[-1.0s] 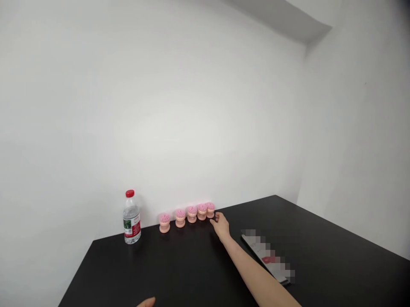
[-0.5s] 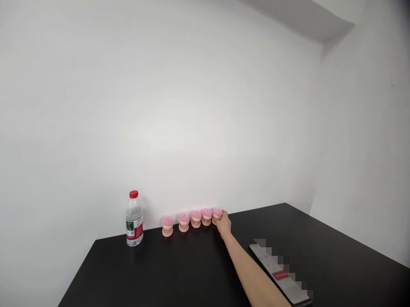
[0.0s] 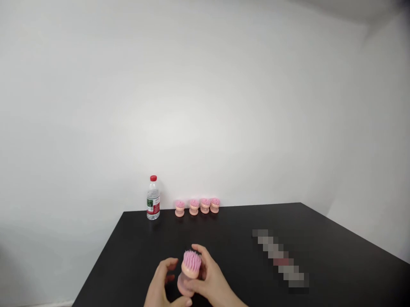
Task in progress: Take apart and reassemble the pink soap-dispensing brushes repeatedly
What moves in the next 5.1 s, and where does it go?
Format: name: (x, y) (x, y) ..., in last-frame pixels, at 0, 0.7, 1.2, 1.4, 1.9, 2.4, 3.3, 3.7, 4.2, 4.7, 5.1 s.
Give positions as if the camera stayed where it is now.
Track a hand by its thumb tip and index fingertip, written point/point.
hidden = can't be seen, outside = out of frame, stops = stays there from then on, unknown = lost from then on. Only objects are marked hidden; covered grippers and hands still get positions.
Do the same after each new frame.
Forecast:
pink bristle brush head: (191, 263) (195, 286) (195, 288) (193, 287) (197, 289) (201, 297) (225, 247) (220, 254) (214, 252) stops
clear plastic brush reservoir: (187, 281) (181, 295) (182, 300) (181, 297) (185, 300) outside (177, 285) (175, 284) (181, 290) (177, 280) (180, 283)
peach round brush cap: (185, 289) (181, 295) (177, 300) (176, 302) (179, 306) outside (181, 291) (185, 290) (192, 287) (218, 251) (229, 250)
left hand: (186, 294)/(177, 267) (187, 296)/(185, 292) (190, 300)/(182, 299) (187, 305)/(182, 296) outside/(184, 299) outside (188, 298)/(182, 274) (186, 288)/(180, 271) (191, 303)/(187, 280) (180, 273)/(177, 274) (183, 284)/(178, 269)
right hand: (187, 286)/(189, 248) (191, 305)/(189, 283) outside/(188, 279) outside/(189, 266) outside/(188, 274) outside/(190, 287) (222, 255)/(221, 241) (220, 262)/(215, 236) (193, 291)/(185, 271) (215, 261)/(217, 239) (228, 257)/(230, 246)

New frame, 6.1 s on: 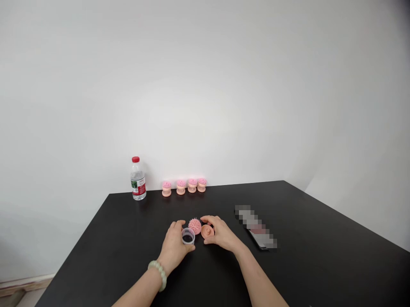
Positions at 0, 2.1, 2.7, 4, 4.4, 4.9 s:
pink bristle brush head: (202, 182) (202, 182) (189, 197) (162, 260) (164, 261) (163, 257)
clear plastic brush reservoir: (201, 187) (201, 187) (185, 205) (150, 267) stops
peach round brush cap: (201, 189) (200, 189) (183, 208) (144, 269) stops
right hand: (205, 242)/(200, 221) (199, 181)/(202, 177) (185, 203)/(189, 191) (156, 288)/(154, 241) (159, 288)/(153, 247) (162, 285)/(159, 237)

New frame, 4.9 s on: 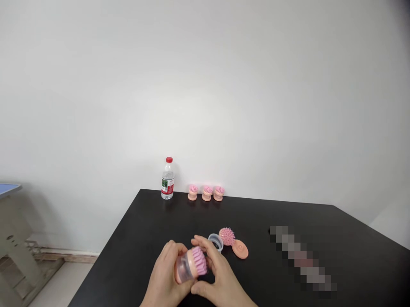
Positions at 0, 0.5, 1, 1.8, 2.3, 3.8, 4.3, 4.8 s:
pink bristle brush head: (197, 261) (198, 261) (200, 261) (211, 242) (178, 232) (191, 256) stops
clear plastic brush reservoir: (184, 269) (185, 270) (187, 271) (163, 241) (151, 238) (163, 235) (159, 241) (164, 249)
peach round brush cap: (177, 272) (177, 272) (179, 274) (166, 245) (155, 241) (207, 246) (178, 232) (171, 234)
left hand: (196, 274)/(189, 262) (200, 280)/(193, 262) (202, 282)/(193, 266) (173, 239)/(164, 232) (162, 235)/(151, 229) (161, 228)/(162, 238) (158, 250)/(162, 228) (163, 261)/(168, 233)
right hand: (196, 291)/(192, 240) (198, 282)/(193, 247) (197, 285)/(195, 245) (203, 252)/(205, 228) (176, 244)/(173, 224) (205, 259)/(206, 236) (178, 238)/(178, 231) (178, 243)/(177, 232)

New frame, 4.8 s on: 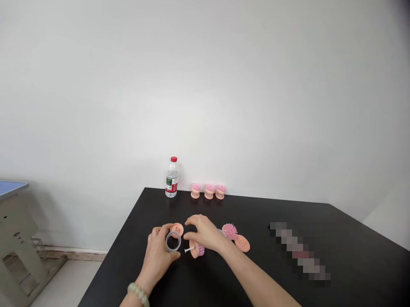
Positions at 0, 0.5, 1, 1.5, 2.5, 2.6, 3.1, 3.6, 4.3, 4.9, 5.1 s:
pink bristle brush head: (197, 248) (193, 237) (187, 240) (189, 238) stops
pink bristle brush head: (220, 189) (220, 189) (220, 189) (220, 189) (228, 186) (228, 186) (205, 250) (210, 264) (211, 267) stops
clear plastic brush reservoir: (220, 194) (220, 194) (220, 194) (220, 194) (224, 190) (223, 190) (192, 259) (195, 266) (196, 271) (198, 272) (199, 272)
peach round brush cap: (220, 197) (220, 197) (220, 197) (220, 197) (223, 193) (221, 193) (190, 264) hidden hidden hidden hidden
left hand: (172, 254)/(174, 228) (182, 257)/(177, 229) (178, 257)/(176, 231) (170, 225)/(164, 223) unknown
right hand: (185, 237)/(184, 227) (193, 249)/(190, 240) (187, 256)/(181, 228) (218, 245)/(210, 236) (224, 185)/(227, 182) (223, 187)/(227, 183) (203, 273)/(201, 240) (200, 287)/(205, 252) (207, 290)/(205, 251) (205, 295)/(204, 249) (205, 290)/(202, 258)

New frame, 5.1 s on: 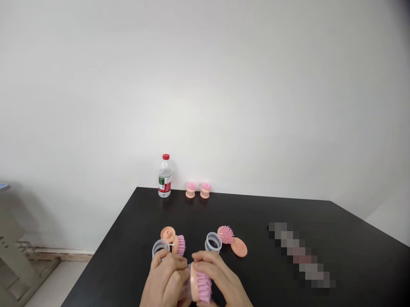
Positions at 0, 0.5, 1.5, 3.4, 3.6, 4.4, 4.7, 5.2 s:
pink bristle brush head: (201, 284) (201, 282) (203, 281) (236, 214) (238, 217) stops
clear plastic brush reservoir: (187, 286) (186, 283) (189, 283) hidden (194, 236) (205, 255) (210, 219) (225, 212)
peach round brush cap: hidden hidden hidden hidden (207, 239) (221, 263) (263, 215) (251, 221)
right hand: outside/(191, 270) outside/(192, 265) (196, 306)/(195, 261) (234, 220)/(230, 197) (231, 221)/(225, 204) (221, 266)/(216, 254) (256, 217)/(261, 206) (248, 229)/(250, 220)

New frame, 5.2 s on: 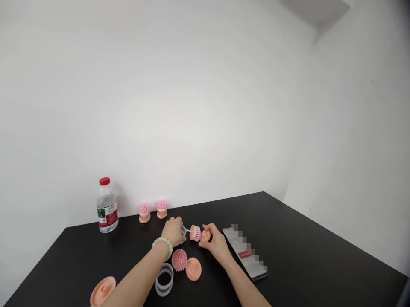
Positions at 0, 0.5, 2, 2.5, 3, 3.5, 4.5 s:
pink bristle brush head: (195, 233) (195, 233) (195, 238) (189, 243) stops
pink soap-dispensing brush: (161, 210) (161, 210) (161, 210) (161, 210) (158, 213) (120, 302) outside
left hand: (190, 226)/(187, 219) (185, 239)/(179, 236) unknown
right hand: (204, 245)/(204, 234) (202, 259)/(200, 242) (190, 242)/(196, 234) (167, 213)/(171, 204) (150, 210)/(155, 206) outside/(119, 282) outside/(123, 295)

